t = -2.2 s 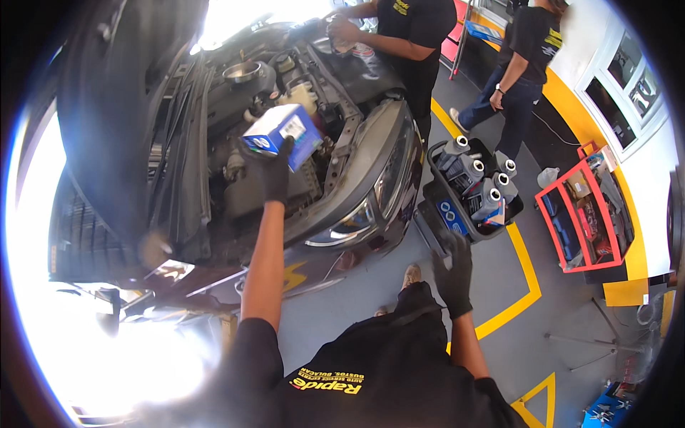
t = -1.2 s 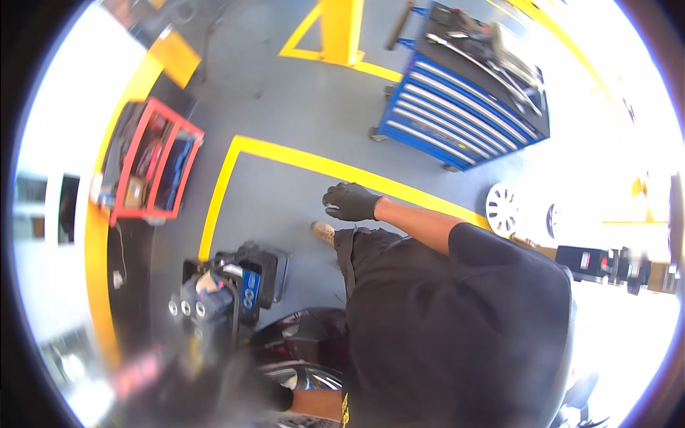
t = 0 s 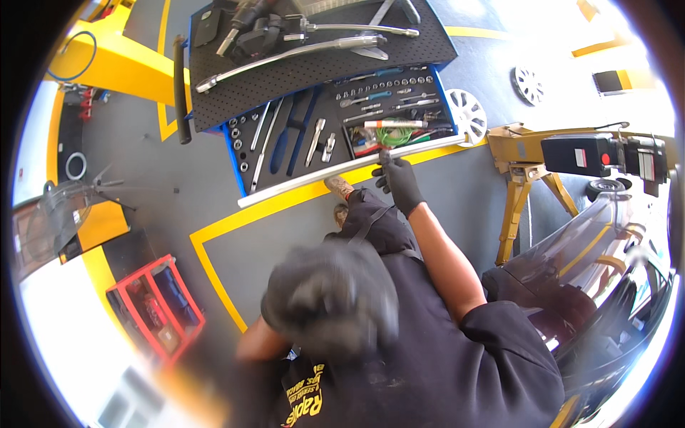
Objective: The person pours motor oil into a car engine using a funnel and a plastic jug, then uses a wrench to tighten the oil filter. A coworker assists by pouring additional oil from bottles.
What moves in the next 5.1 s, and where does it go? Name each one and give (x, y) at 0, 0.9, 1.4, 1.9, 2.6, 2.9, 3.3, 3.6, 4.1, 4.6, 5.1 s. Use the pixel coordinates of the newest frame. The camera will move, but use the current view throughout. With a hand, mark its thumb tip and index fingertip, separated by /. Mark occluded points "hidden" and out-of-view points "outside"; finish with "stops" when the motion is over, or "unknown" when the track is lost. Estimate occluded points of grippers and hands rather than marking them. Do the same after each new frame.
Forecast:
blue tool drawer with sockets: (337, 131) (335, 101) stops
ratchet wrench with blue handle: hidden (369, 87) (463, 96) (406, 74) (421, 109) (454, 126) (466, 93) (450, 74) (439, 49) (397, 111) (456, 145)
chrome socket extension bar: hidden hidden (336, 79) (378, 66) (396, 103) (437, 117) (437, 88) (423, 83) (421, 114) (430, 117) (435, 120)
small chrome socket: hidden (319, 54) (319, 54) (319, 54) (342, 59) (353, 62) (371, 67) (404, 88) (414, 113) (424, 115) (429, 117)
left hand: (361, 293)/(368, 276) (335, 85)/(333, 84) (349, 83)/(344, 79) (388, 63)/(371, 60) (318, 56)/(309, 61) (316, 54)/(312, 58) (359, 60)/(372, 79) (383, 76)/(399, 86) (392, 99)/(407, 105) (340, 104)/(356, 108) (244, 106)/(257, 101)
right hand: (384, 145)/(379, 160) (359, 93)/(363, 85) (454, 87)/(453, 101) (407, 68)/(410, 92) (401, 113)/(410, 112) (440, 128)/(453, 130) (447, 90)/(445, 87) (423, 83)/(423, 73) (431, 112)/(433, 98) (371, 116)/(374, 110) (440, 130)/(435, 126)

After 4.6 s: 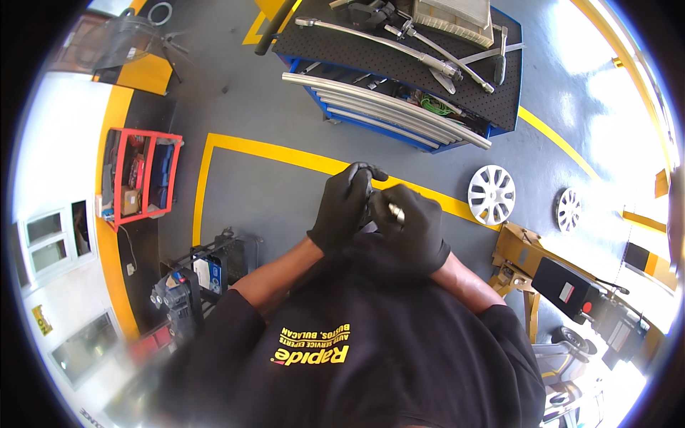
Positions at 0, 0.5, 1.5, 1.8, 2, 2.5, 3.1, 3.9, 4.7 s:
blue tool drawer with pliers: (380, 120) (385, 112) (365, 148) (365, 154) (368, 146) (365, 124) hidden hidden hidden
ratchet wrench with blue handle: (398, 214) (437, 253) (417, 245) hidden hidden hidden hidden hidden (137, 337)
chrome socket extension bar: (428, 226) (440, 222) (404, 250) hidden hidden hidden hidden hidden (139, 339)
small chrome socket: (425, 221) (438, 216) (395, 253) hidden hidden hidden hidden hidden (140, 340)
slip-joint pliers with blue handles: hidden hidden (307, 145) (313, 139) (301, 131) (177, 231) (149, 267) (125, 294) (146, 357)
left hand: (368, 171)/(380, 179) (322, 78)/(336, 82) (312, 148)/(300, 140) (304, 134)/(297, 131) (300, 132)/(297, 125) (185, 234)/(173, 219) (141, 264)/(146, 260) (122, 296)/(127, 295) (146, 360)/(148, 358)
right hand: (378, 201)/(383, 201) (435, 233)/(437, 226) (418, 230)/(419, 230) (425, 219)/(423, 224) (429, 213)/(427, 214) (371, 152)/(383, 152) (182, 196)/(185, 192) (122, 263)/(123, 260) (139, 339)/(140, 337)

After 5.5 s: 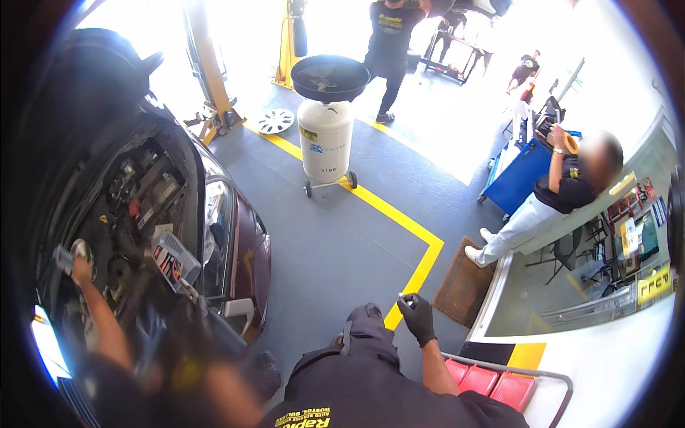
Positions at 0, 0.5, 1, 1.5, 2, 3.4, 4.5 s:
ratchet wrench with blue handle: (409, 304) (362, 168) (263, 110) (213, 101) (171, 119) (145, 146) (124, 187)
chrome socket extension bar: (404, 299) (351, 165) (246, 109) (198, 113) (159, 135) hidden hidden
small chrome socket: (400, 295) (346, 166) (242, 112) (195, 118) (158, 140) hidden hidden
slip-joint pliers with blue handles: (219, 337) (203, 174) (169, 184) (155, 157) (147, 291) (141, 272) (141, 272)
left hand: (206, 291)/(205, 281) (197, 172)/(198, 181) (161, 186)/(151, 191) (151, 180)/(143, 184) (151, 328)/(154, 338) (153, 137)/(151, 140) (114, 198)/(117, 194)
right hand: (400, 301)/(403, 302) (354, 169)/(350, 166) (250, 108)/(247, 109) (201, 107)/(198, 111) (162, 127)/(157, 135) (133, 149)/(134, 153) (133, 166)/(131, 165)

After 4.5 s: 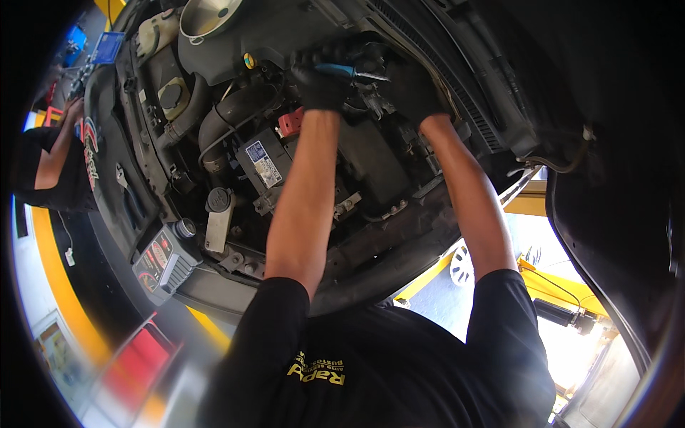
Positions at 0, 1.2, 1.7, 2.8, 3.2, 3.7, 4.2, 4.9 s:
ratchet wrench with blue handle: (351, 72) (383, 105) (300, 188) (296, 199) (294, 196) stops
left hand: (326, 51)/(333, 58) (393, 130)/(398, 128) (315, 205)/(304, 199) (307, 205)/(305, 198) (314, 206)/(311, 199) (315, 206)/(317, 200) stops
right hand: (399, 90)/(405, 85) (414, 89)/(397, 69) (309, 155)/(296, 145) (402, 91)/(405, 89) (404, 96)/(405, 93) (402, 98)/(402, 95) (405, 97)/(404, 92) (407, 95)/(408, 90)

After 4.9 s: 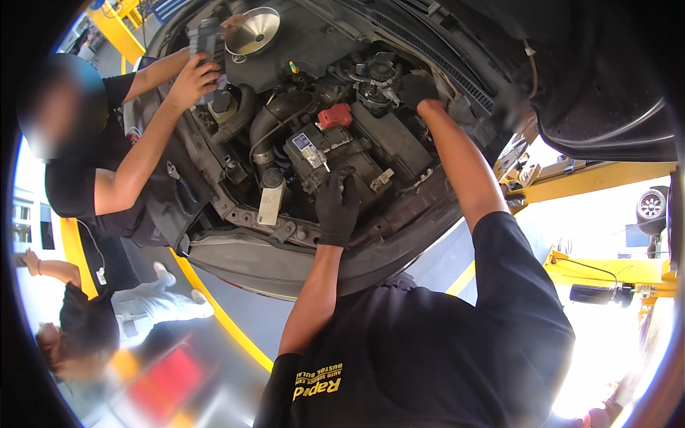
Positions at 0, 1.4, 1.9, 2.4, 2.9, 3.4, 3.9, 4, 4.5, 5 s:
ratchet wrench with blue handle: (329, 171) (328, 174) (329, 176) (333, 172) (335, 182) stops
slip-joint pliers with blue handles: (180, 184) (180, 184) (180, 184) (180, 184) (180, 184) (180, 184) (180, 184) (180, 184) (176, 187) (308, 167)
small metal bracket: (392, 96) (390, 97) (390, 97) (400, 96) (385, 7) (391, 10) (385, 4) (385, 4) (385, 4) hidden
left hand: (350, 179)/(348, 174) (348, 180)/(346, 175) (349, 180)/(347, 176) (356, 181)/(352, 174) (358, 188)/(358, 180) (351, 194)/(351, 184) (288, 217)/(289, 210) (246, 227)/(245, 218) (182, 181)/(171, 189) (319, 182)/(313, 162)
right hand: (402, 86)/(402, 83) (400, 84)/(399, 80) (400, 83)/(401, 80) (414, 86)/(411, 84) (394, 10)/(388, 4) (388, 14)/(387, 0) (396, 9)/(393, 1) (391, 15)/(387, 5) (294, 217)/(272, 209) (308, 225)/(305, 213)

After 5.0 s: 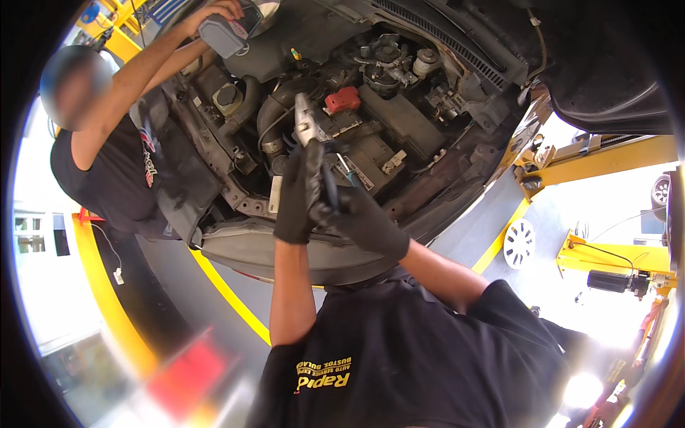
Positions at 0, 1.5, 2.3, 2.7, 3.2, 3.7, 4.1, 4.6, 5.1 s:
slip-joint pliers with blue handles: (316, 152) (391, 111) (398, 104) (397, 106) (395, 104) (391, 95) (392, 92) (387, 93) (391, 83)
left hand: (328, 166)/(321, 146) (380, 79)/(392, 91) (382, 80)/(400, 91) (380, 82)/(394, 91) (381, 79)/(397, 91) (366, 69)/(372, 70) (356, 60)/(369, 73) stops
right hand: (318, 211)/(315, 199) (391, 109)/(381, 107) (401, 91)/(389, 103) (401, 94)/(388, 103) (401, 90)/(389, 97) (389, 112)/(386, 105) (398, 107)/(393, 102) (396, 101)/(388, 104) (396, 100)/(390, 98)

